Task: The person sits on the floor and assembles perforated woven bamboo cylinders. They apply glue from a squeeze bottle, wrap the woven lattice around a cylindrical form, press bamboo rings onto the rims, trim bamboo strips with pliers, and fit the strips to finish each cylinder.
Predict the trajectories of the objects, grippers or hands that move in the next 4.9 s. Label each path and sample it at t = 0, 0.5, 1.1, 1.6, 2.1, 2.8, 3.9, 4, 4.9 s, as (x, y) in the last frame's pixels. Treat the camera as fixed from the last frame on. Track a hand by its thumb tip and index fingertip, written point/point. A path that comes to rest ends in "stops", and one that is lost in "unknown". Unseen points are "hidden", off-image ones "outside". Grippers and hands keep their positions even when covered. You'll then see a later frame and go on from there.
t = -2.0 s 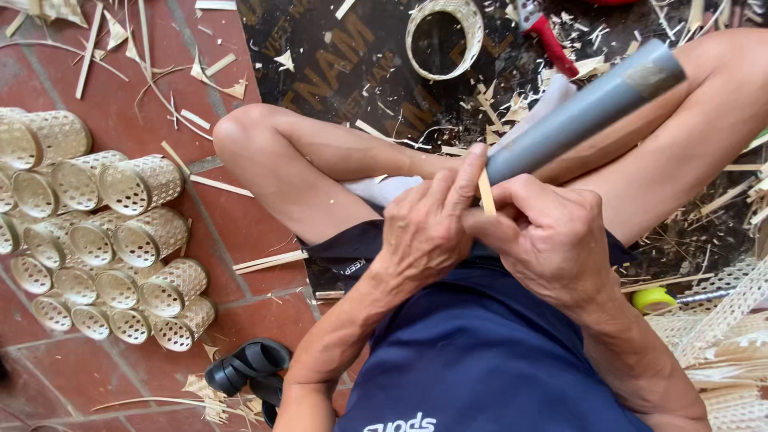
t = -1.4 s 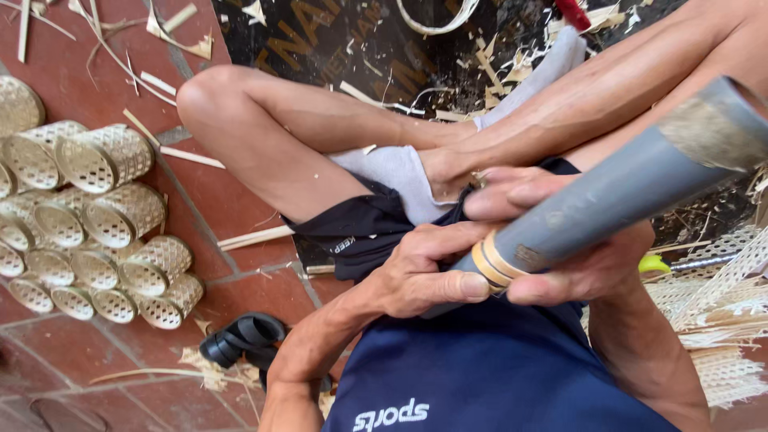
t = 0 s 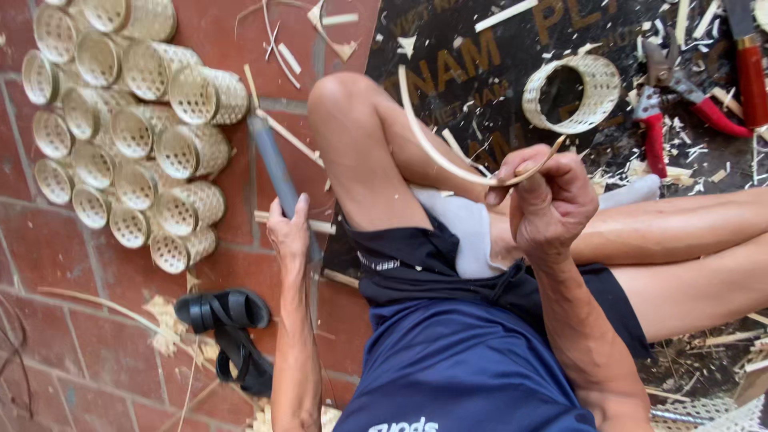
gray plastic pipe: (281, 182) (248, 196) stops
curved bamboo strip: (462, 172) (468, 207) (551, 195) (580, 283) (572, 301) (599, 315) (565, 249) (536, 279) (460, 31)
thin curved bamboo strip: hidden hidden hidden hidden hidden hidden (557, 290) (524, 313) (480, 42)
red-handled knife: (748, 54) (748, 54) outside (608, 332) (590, 332) (600, 344) (537, 194) (530, 206) (677, 13)
left hand: (305, 197)/(297, 200) (365, 179)/(391, 162) (526, 203)/(545, 169) (551, 283)/(584, 260) (548, 301)/(580, 280) (573, 299)/(599, 274) (556, 225)/(571, 192) (558, 243)/(574, 217) outside
right hand: (531, 180)/(527, 173) (558, 188)/(545, 182) (744, 11)/outside (641, 361)/(620, 278) (636, 372)/(591, 304) (641, 387)/(613, 314) (559, 261)/(569, 212) (552, 258)/(560, 210) (689, 20)/outside

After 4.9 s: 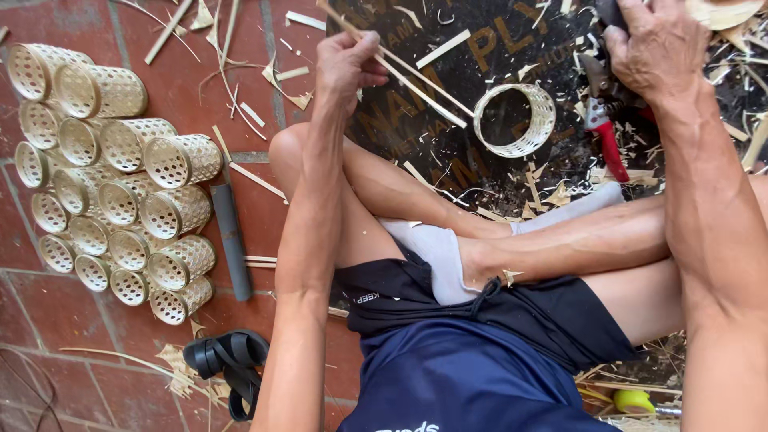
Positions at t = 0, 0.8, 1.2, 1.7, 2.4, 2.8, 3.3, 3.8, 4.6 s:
curved bamboo strip: (402, 66) (457, 168) (488, 227) (551, 236) (633, 228) (626, 227) (591, 208) (542, 213) (506, 128)
thin curved bamboo strip: (408, 86) (405, 112) stops
red-handled knife: (613, 17) (657, 88) (687, 136) (687, 136) (687, 136) (687, 136) (687, 136) (687, 136) hidden
perforated woven bamboo cylinder: (514, 120) (514, 120) (514, 120) (514, 120) (513, 124) (497, 140) (507, 152) stops
left hand: (377, 25)/(381, 35) (384, 43)/(377, 36) (402, 164)/(408, 141) (436, 186)/(439, 174) (464, 115)/(467, 104) (463, 106)/(472, 94) (442, 177)/(462, 156) (456, 260)/(461, 244) (487, 198)/(496, 183)
right hand: (620, 27)/(626, 4) (657, 65)/(651, 63) (560, 240)/(558, 233) (683, 236)/(657, 233) (758, 253)/(730, 262) (755, 251)/(730, 255) (737, 219)/(711, 205) (623, 277)/(597, 264) (515, 211)/(515, 198)

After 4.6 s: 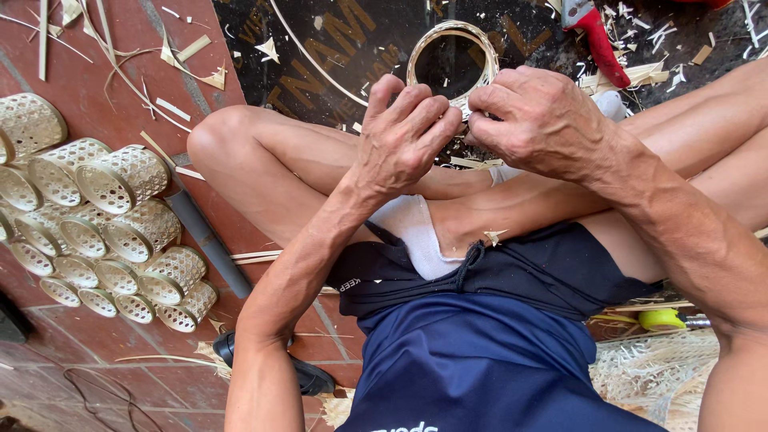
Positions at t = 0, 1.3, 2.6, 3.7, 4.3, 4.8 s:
left hand: (449, 130)/(455, 107) (460, 115)/(457, 102) (455, 121)/(449, 118) (453, 125)/(448, 123) stops
right hand: (488, 136)/(484, 120) (487, 131)/(480, 118) (493, 139)/(487, 129) (483, 133)/(479, 119) (476, 117)/(480, 110) (474, 116)/(473, 102)

